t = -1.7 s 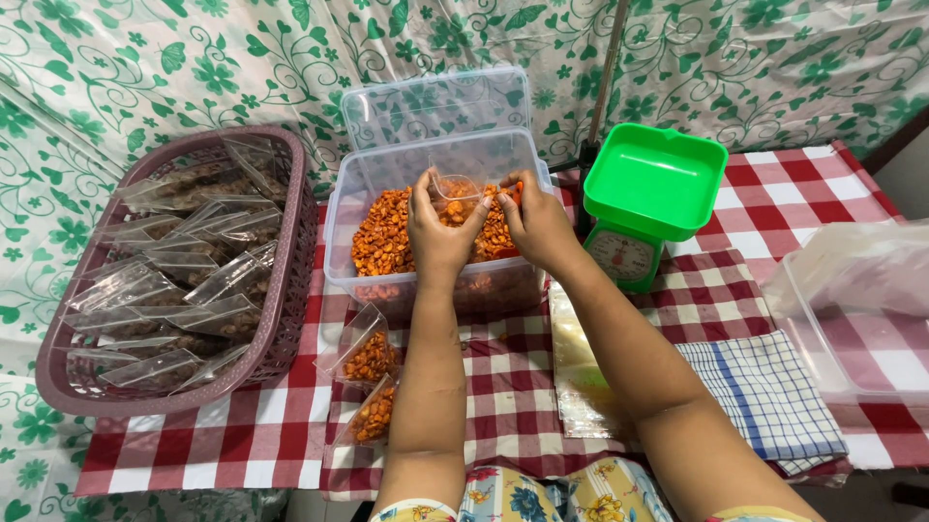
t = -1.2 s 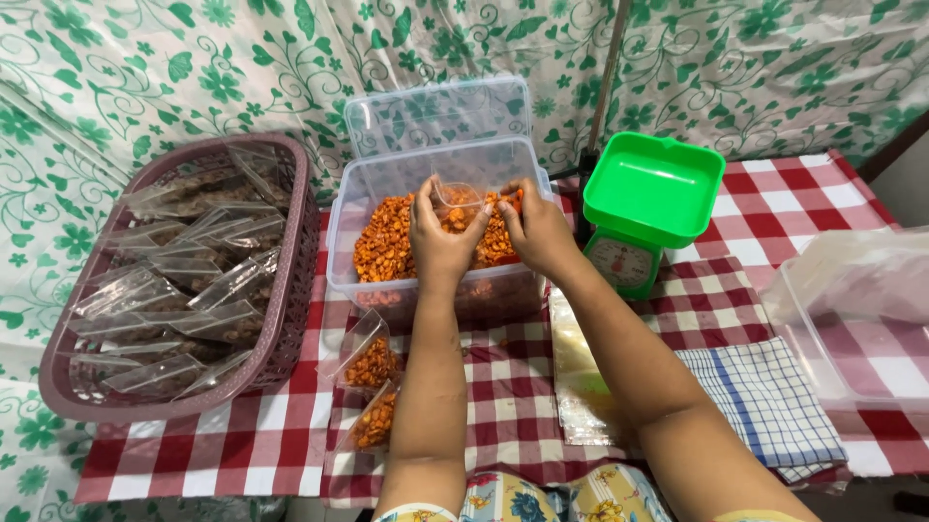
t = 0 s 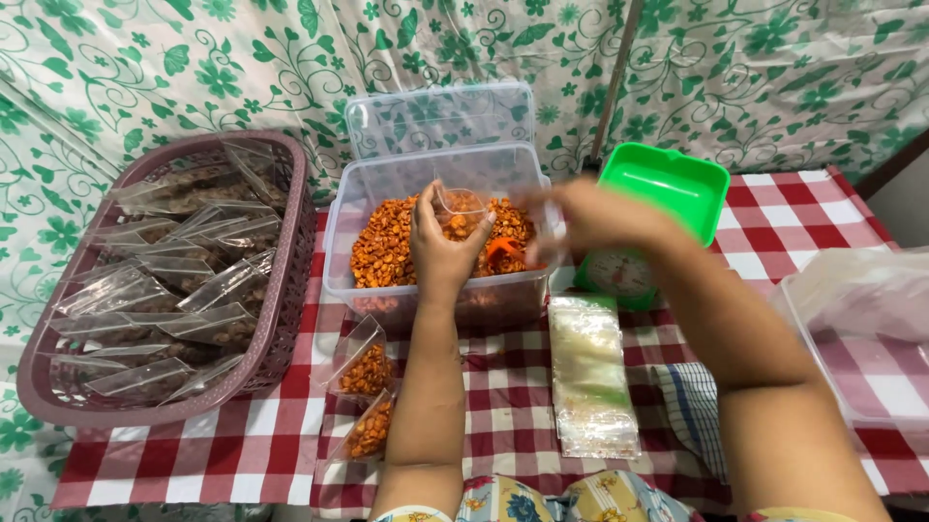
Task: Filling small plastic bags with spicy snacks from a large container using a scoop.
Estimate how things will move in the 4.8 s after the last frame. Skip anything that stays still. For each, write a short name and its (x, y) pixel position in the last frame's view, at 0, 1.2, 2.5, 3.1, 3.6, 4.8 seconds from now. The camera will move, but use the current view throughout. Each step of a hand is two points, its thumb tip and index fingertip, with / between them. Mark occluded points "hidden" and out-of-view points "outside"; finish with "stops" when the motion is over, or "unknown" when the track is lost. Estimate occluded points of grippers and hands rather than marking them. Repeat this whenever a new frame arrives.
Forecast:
orange plastic scoop: (508, 251) (508, 251) (509, 253) (509, 255) (507, 253) (540, 230)
right hand: (523, 265)/(521, 215) (552, 23)/outside (517, 292)/(513, 272) (533, 285)/(525, 270) (534, 280)/(515, 271) (543, 180)/(535, 205)

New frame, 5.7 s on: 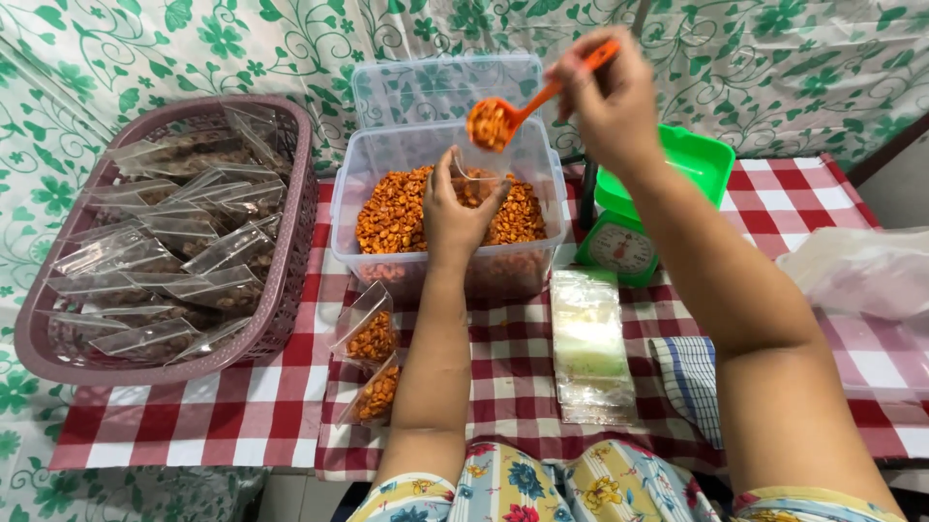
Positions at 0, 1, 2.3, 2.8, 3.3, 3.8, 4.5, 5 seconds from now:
small clear zip bag of orange snacks: (475, 186) (472, 184) (477, 181) (471, 188) (463, 185) (661, 117) (681, 149) (652, 153)
orange plastic scoop: (531, 103) (502, 177) (538, 112) (536, 140) (515, 236) hidden hidden hidden
left hand: (507, 181)/(453, 149) (504, 180)/(446, 149) (503, 186)/(453, 153) (503, 186)/(446, 152) (494, 171)/(432, 143) (659, 61)/(616, 81) (721, 139)/(674, 86) (675, 164)/(616, 102)
right hand: (564, 60)/(569, 62) (517, 202)/(507, 196) (578, 82)/(579, 74) (547, 202)/(529, 195) (523, 239)/(519, 225) (528, 248)/(525, 235) (528, 244)/(545, 244) (520, 239)/(533, 232)

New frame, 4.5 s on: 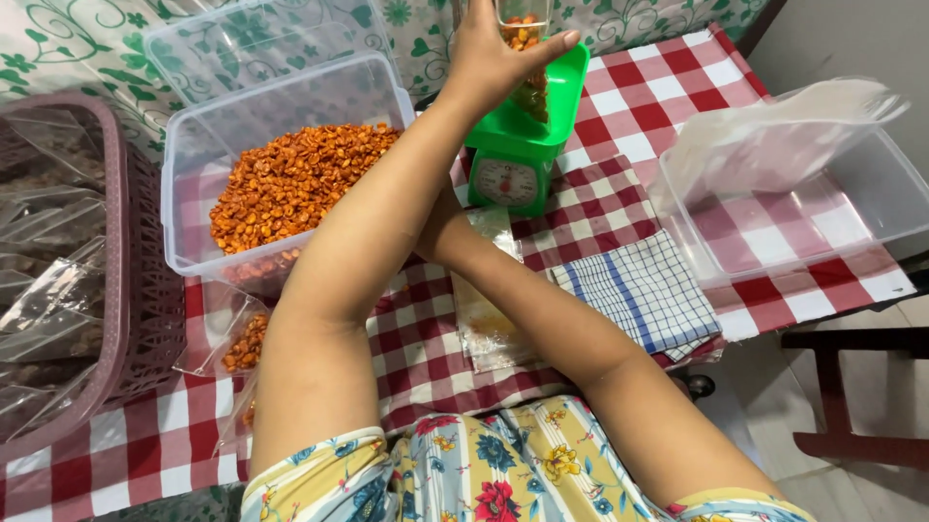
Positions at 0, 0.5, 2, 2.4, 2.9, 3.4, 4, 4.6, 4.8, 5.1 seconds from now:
small clear zip bag of orange snacks: (527, 61) (495, 74) (477, 112) (477, 112) (501, 101) (501, 13) (361, 396) (380, 332) (392, 315) (401, 308)
left hand: (569, 40)/outside (527, 81)/(450, 17) outside (423, 197)/(393, 129) (439, 96)/(461, 75) outside (344, 360)/(357, 347) (342, 333)/(363, 285) (441, 336)/(343, 302) (430, 318)/(377, 292)
right hand: (397, 207)/(413, 203) (389, 203)/(403, 191) (384, 203)/(387, 198) (393, 207)/(400, 194) (408, 200)/(398, 192) (399, 199)/(412, 208) (394, 202)/(395, 193) (375, 184)/(383, 184) stops

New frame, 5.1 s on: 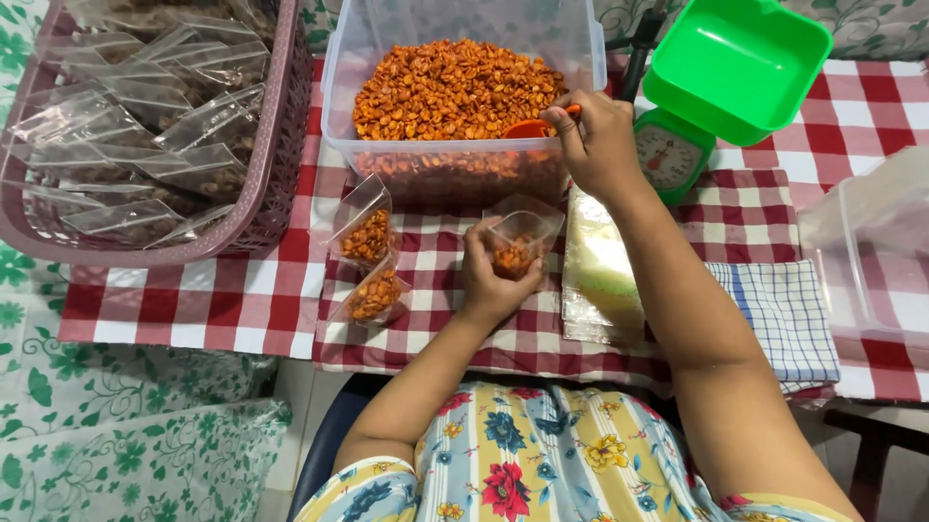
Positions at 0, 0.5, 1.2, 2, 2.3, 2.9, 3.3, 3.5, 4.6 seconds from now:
small clear zip bag of orange snacks: (517, 245) (522, 254) (484, 242) (469, 152) (438, 38) (494, 26) (479, 46) (481, 45) (466, 44)
orange plastic scoop: (537, 126) (540, 126) (502, 125) (547, 84) (572, 20) outside (493, 7) outside outside
left hand: (537, 265)/(496, 223) (543, 279)/(504, 221) (519, 249)/(454, 183) (487, 128)/(429, 54) (467, 17)/outside (535, 26)/outside (505, 52)/(457, 3) (517, 41)/outside (506, 28)/outside
right hand: (547, 109)/(546, 120) (546, 112)/(549, 122) (504, 128)/(503, 124) (568, 10)/(562, 35) outside outside (479, 109)/(468, 111) (559, 12)/(547, 18) outside

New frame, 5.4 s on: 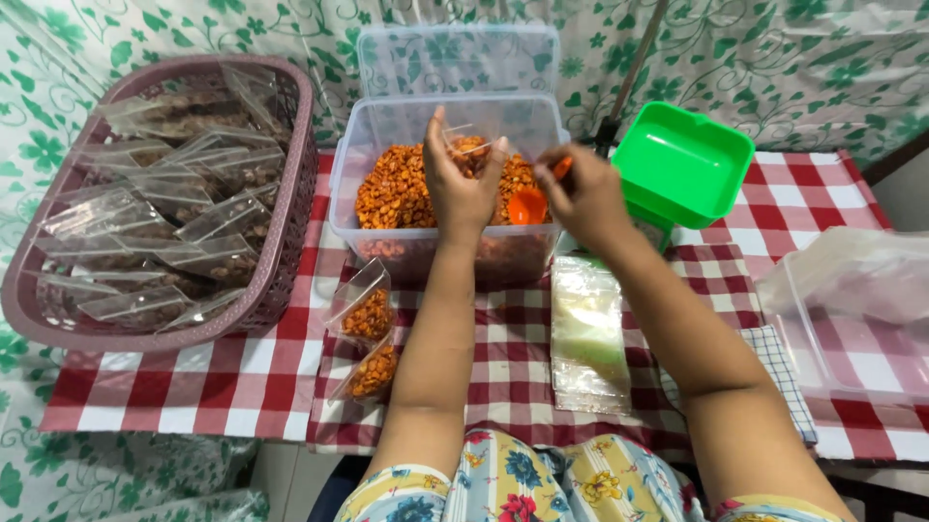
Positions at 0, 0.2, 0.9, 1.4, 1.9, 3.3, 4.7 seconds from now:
small clear zip bag of orange snacks: (469, 155) (456, 151) (492, 176) (490, 227) (538, 263) (540, 276) (536, 253)
orange plastic scoop: (539, 191) (520, 228) (574, 214) stops
left hand: (502, 142)/(438, 111) (488, 135)/(423, 104) (483, 163)/(470, 97) (488, 243)/(472, 121) (576, 309)/(559, 183) (555, 301)/(551, 190) (558, 261)/(529, 167)
right hand: (536, 172)/(540, 163) (517, 213)/(525, 194) (564, 261)/(554, 241) (565, 282)/(538, 262) (575, 288)/(553, 285) (573, 302)/(565, 313) (551, 295)/(552, 297)

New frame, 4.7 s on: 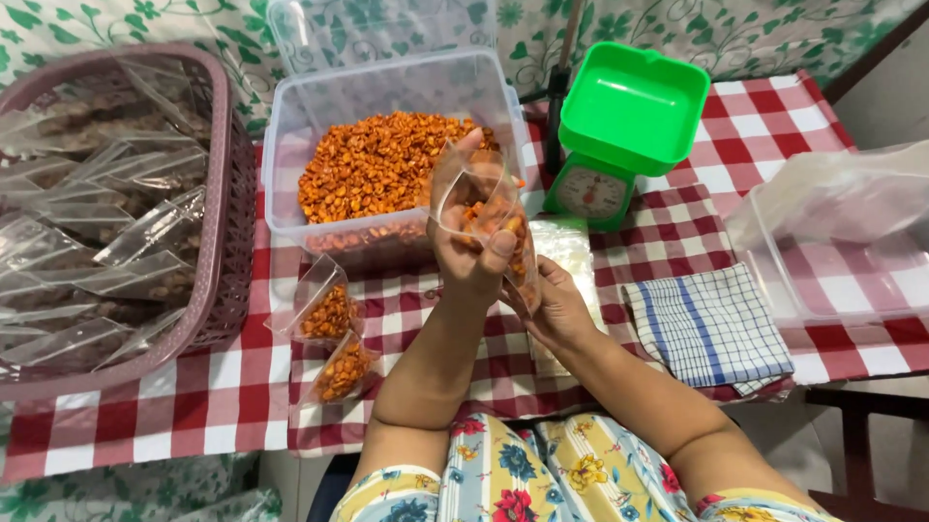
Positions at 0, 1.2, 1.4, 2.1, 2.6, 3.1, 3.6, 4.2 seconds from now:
small clear zip bag of orange snacks: (492, 228) (490, 233) (493, 235) (505, 234) (513, 244) (505, 243) (510, 242) (500, 244)
left hand: (508, 239)/(466, 136) (491, 241)/(450, 150) (490, 244)/(452, 152) (490, 224)/(454, 137) (505, 236)/(465, 146) (503, 237)/(456, 150) (522, 244)/(472, 157) (535, 258)/(492, 159)
right hand: (517, 267)/(520, 269) (514, 273)/(506, 244) (512, 281)/(509, 253) (533, 268)/(542, 254) (554, 262)/(546, 260) (551, 266)/(543, 253) (542, 264)/(537, 267) (546, 256)/(533, 263)

